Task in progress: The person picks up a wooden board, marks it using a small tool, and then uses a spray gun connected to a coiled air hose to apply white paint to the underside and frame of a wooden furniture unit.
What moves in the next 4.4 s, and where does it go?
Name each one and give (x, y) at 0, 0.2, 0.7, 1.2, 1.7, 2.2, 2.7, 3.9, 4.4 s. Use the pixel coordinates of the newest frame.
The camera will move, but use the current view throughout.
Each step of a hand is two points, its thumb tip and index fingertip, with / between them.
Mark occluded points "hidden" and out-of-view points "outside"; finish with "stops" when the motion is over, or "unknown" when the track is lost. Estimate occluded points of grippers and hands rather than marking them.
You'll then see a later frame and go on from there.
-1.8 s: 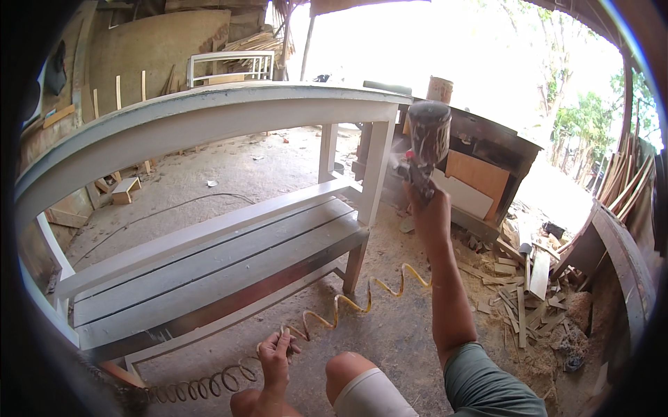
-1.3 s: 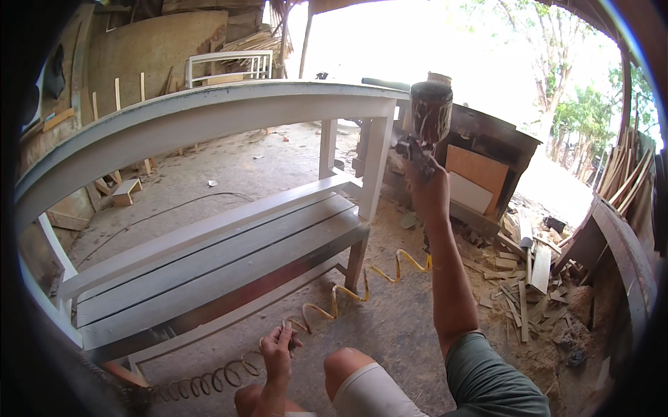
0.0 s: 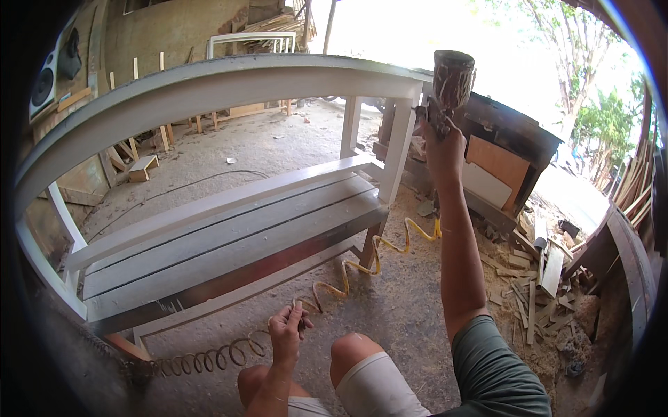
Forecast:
paint spray gun with cup: (445, 104) (447, 102) (429, 184) (439, 172) (470, 102) (450, 163) (430, 222) (409, 179) (369, 185)
yellow coiled air hose: (313, 297) (314, 296) (319, 304) (322, 302) (326, 297) (326, 303) (302, 322) (282, 323) (268, 349)
left hand: (298, 305)/(306, 315) (299, 305)/(306, 315) (303, 306)/(311, 318) (307, 305)/(313, 316) (308, 305)/(315, 316) (310, 305)/(317, 317) (322, 312)/(322, 325) (302, 316)/(301, 325) (299, 343)/(281, 338)
right hand: (423, 121)/(430, 118) (425, 116)/(428, 117) (413, 200)/(422, 194) (424, 189)/(428, 184) (452, 110)/(454, 119) (437, 182)/(440, 179) (420, 236)/(420, 240) (392, 191)/(398, 189) (354, 200)/(357, 204)

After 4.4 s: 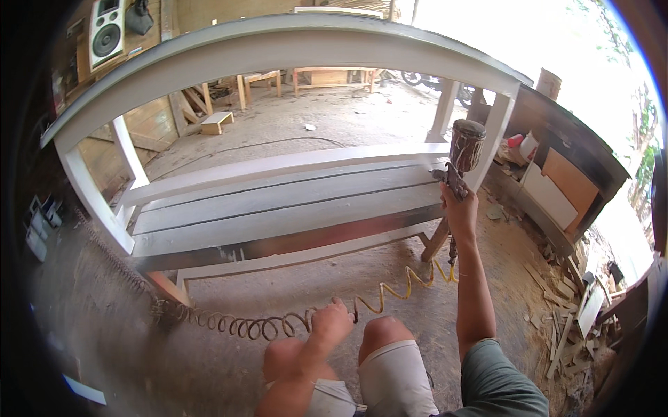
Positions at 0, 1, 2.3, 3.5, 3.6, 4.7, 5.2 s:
paint spray gun with cup: (459, 172) (204, 188) (288, 146) (449, 132) (444, 131) (163, 156) (124, 160)
yellow coiled air hose: (318, 316) (239, 351) (278, 326) (320, 303) (320, 304) (253, 335) (244, 333)
left hand: (352, 316)/(334, 307) (277, 341)/(276, 338) (315, 317)/(309, 312) (345, 299)/(337, 287) (342, 301)/(335, 289) (296, 325)/(285, 321) (275, 323)/(266, 323)
right hand: (443, 184)/(444, 189) (200, 218)/(208, 216) (287, 166)/(296, 170) (442, 149)/(445, 149) (436, 149)/(440, 150) (163, 180)/(174, 178) (119, 176)/(127, 178)

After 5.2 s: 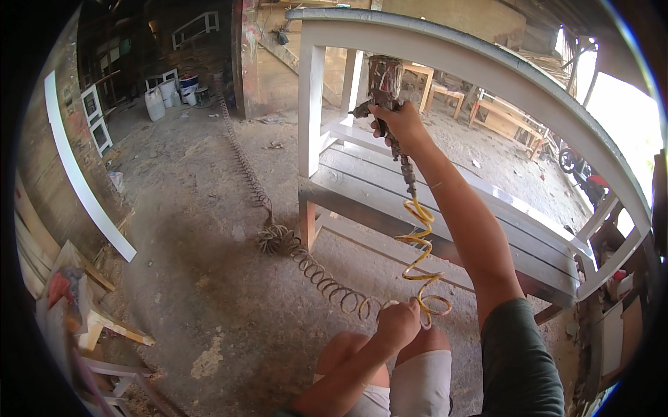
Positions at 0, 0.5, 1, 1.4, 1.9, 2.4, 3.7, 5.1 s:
paint spray gun with cup: (384, 100) (479, 137) (582, 200) (610, 226) (619, 239) (609, 286) (489, 194) (384, 151)
yellow coiled air hose: (381, 309) (389, 309) (437, 319) (453, 322) (456, 324) (447, 327) (374, 323) (341, 319)
left hand: (418, 315)/(408, 310) (434, 318)/(423, 313) (460, 323)/(460, 313) (471, 326)/(470, 315) (474, 329)/(474, 318) (469, 330)/(467, 322) (415, 340)/(411, 343) (384, 331)/(377, 325)
right hand: (371, 109)/(375, 116) (471, 145)/(474, 150) (576, 207)/(578, 212) (604, 228)/(603, 235) (608, 246)/(611, 253) (596, 291)/(598, 293) (475, 214)/(475, 214) (376, 174)/(380, 174)

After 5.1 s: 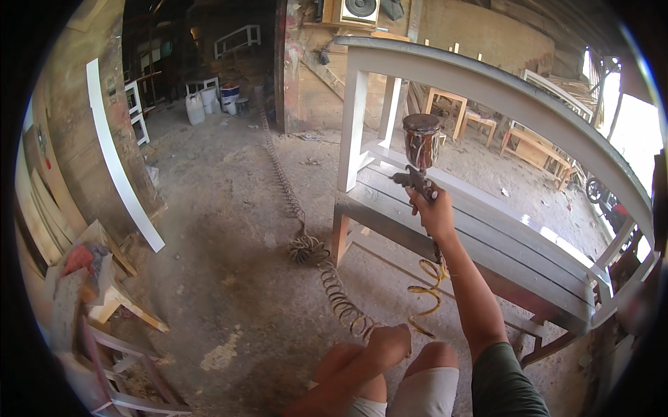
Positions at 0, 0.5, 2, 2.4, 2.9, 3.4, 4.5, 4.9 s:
paint spray gun with cup: (420, 172) (423, 255) (415, 178) (394, 207) (404, 163) (426, 106) (382, 187) (368, 208)
yellow coiled air hose: (363, 326) (340, 298) (369, 273) (367, 284) (365, 270) hidden (346, 273) (343, 280)
left hand: (402, 342)/(397, 336) (366, 269)/(386, 270) (351, 287)/(340, 259) stops
right hand: (411, 192)/(414, 193) (417, 288)/(419, 275) (398, 207)/(408, 196) (382, 228)/(390, 220) (391, 189)/(399, 183) (407, 133)/(415, 127) (371, 215)/(379, 205) (358, 230)/(367, 221)

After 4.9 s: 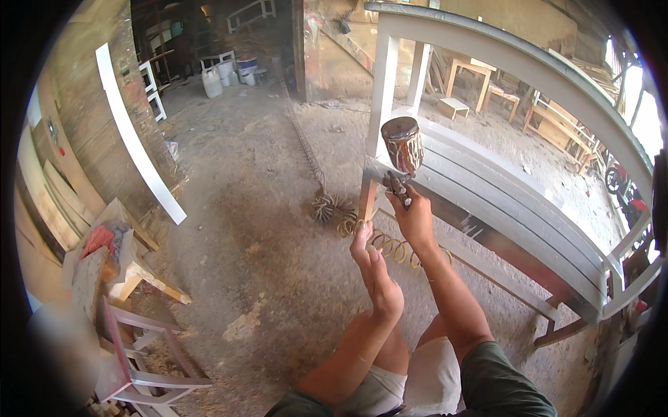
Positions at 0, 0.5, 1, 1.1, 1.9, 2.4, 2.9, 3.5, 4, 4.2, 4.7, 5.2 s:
paint spray gun with cup: (401, 172) (418, 110) (446, 41) (452, 34) (472, 162) (560, 252) (599, 283) (602, 288) (604, 289) (602, 290) (603, 292) (612, 293)
yellow coiled air hose: (380, 243) (370, 225) (371, 207) (372, 203) (438, 255) (522, 307) (559, 327) (549, 318) (546, 312) (544, 309) (546, 315) (558, 323)
left hand: (371, 255)/(364, 224) (369, 253)/(361, 224) (365, 250)/(358, 223) (365, 249)/(358, 224) (388, 248)/(391, 223) (496, 254)/(502, 254) (568, 263)/(559, 287) (582, 262)/(570, 284) (589, 267)/(576, 281) (582, 268)/(568, 275) (577, 289)/(596, 277) (588, 293)/(603, 273)
right hand: (391, 194)/(400, 185) (406, 137)/(415, 133) (428, 66)/(438, 64) (432, 55)/(441, 55) (472, 201)/(466, 195) (548, 293)/(548, 275) (588, 315)/(586, 298) (588, 312)/(587, 303) (590, 311)/(592, 299) (589, 312)/(590, 301) (589, 315)/(588, 305) (600, 312)/(596, 307)

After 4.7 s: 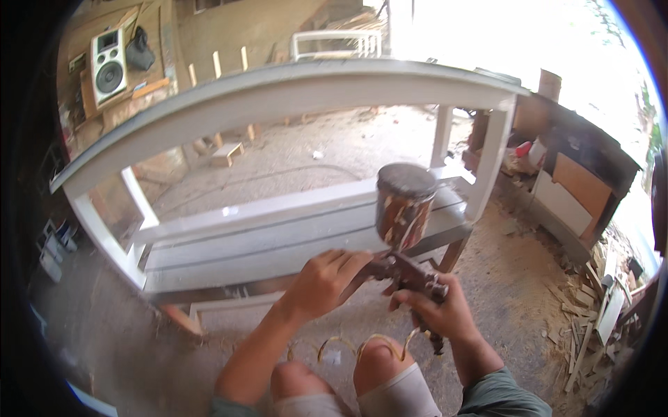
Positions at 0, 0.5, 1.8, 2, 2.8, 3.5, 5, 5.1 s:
paint spray gun with cup: (403, 254) (420, 244) (569, 147) (577, 145) (551, 144) (409, 126) (62, 203) (60, 202)
yellow coiled air hose: (322, 349) (338, 352) (362, 340) (367, 337) (337, 347) (282, 372) (218, 386) (219, 386)
left hand: (359, 281)/(370, 253) (381, 272)/(377, 241) (350, 358)/(332, 346) (357, 357)/(338, 344) (333, 362)/(316, 353) (307, 376)/(293, 369) (235, 379)/(238, 379) (235, 379)/(238, 379)
right hand: (398, 297)/(393, 282) (413, 283)/(408, 276) (556, 166)/(552, 162) (564, 159)/(560, 155) (535, 167)/(530, 170) (380, 187)/(383, 186) (67, 238)/(74, 221) (65, 238)/(72, 222)

